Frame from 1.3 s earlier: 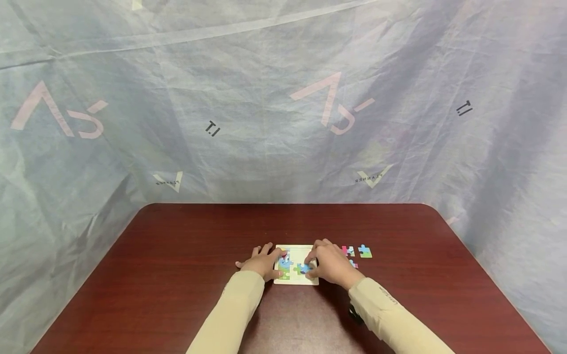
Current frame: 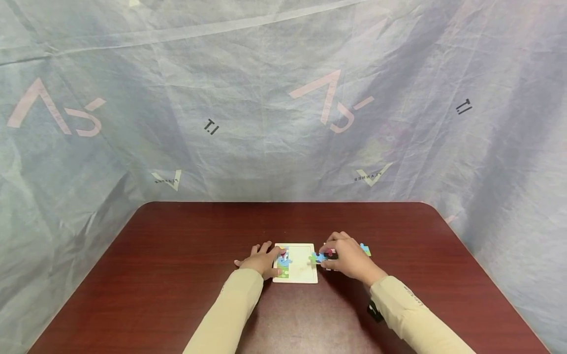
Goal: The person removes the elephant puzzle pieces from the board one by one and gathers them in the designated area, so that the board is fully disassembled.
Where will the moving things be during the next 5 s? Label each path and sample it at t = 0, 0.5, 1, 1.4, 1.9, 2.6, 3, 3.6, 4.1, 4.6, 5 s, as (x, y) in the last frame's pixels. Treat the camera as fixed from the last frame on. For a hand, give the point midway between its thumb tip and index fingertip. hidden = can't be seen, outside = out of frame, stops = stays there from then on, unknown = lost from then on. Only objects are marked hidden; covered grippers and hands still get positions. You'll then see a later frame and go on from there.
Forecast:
blue and green puzzle piece: (317, 259) (329, 257) (343, 255) (351, 256) (364, 261) (368, 267) stops
right hand: (324, 260) (336, 258) (347, 257) (358, 259) (369, 263) (374, 269) (374, 269) (365, 261) (353, 259) (339, 257) (329, 256)

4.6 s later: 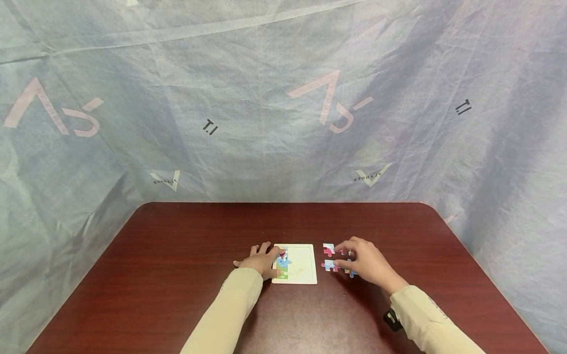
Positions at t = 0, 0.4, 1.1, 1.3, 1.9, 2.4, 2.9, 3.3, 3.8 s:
right hand: (338, 258) (328, 257) (313, 256) (308, 258) (297, 259) (291, 258) stops

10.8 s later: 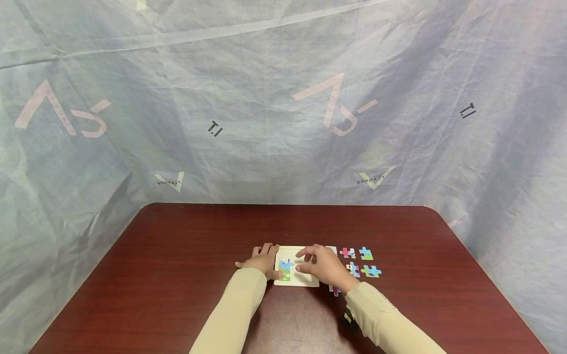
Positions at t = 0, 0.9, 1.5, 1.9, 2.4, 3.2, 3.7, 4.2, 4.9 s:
light blue puzzle piece: (285, 265) (285, 265) (285, 264) (286, 264) (297, 262) (302, 264) stops
right hand: (299, 263) (292, 266) (292, 264) (292, 262) (304, 261) (309, 267) (307, 267) (307, 268) (312, 265)

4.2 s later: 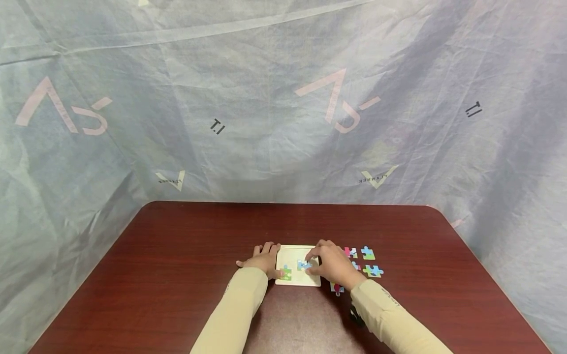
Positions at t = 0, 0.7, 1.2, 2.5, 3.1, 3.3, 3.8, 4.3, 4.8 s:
light blue puzzle piece: (304, 265) (308, 264) (318, 263) (352, 281) (356, 290) stops
right hand: (309, 268) (314, 266) (324, 265) (357, 284) (361, 292) (361, 288) (345, 279) (328, 276) (311, 274)

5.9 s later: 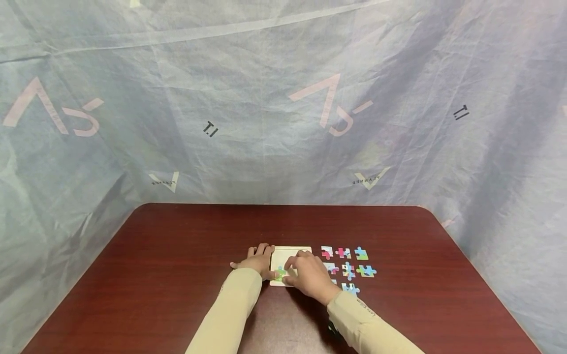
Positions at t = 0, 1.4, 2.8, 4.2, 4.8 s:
green corner puzzle piece: (281, 274) (281, 276) (283, 273) (298, 270) (302, 268)
right hand: (289, 276) (288, 276) (290, 275) (303, 272) (309, 269)

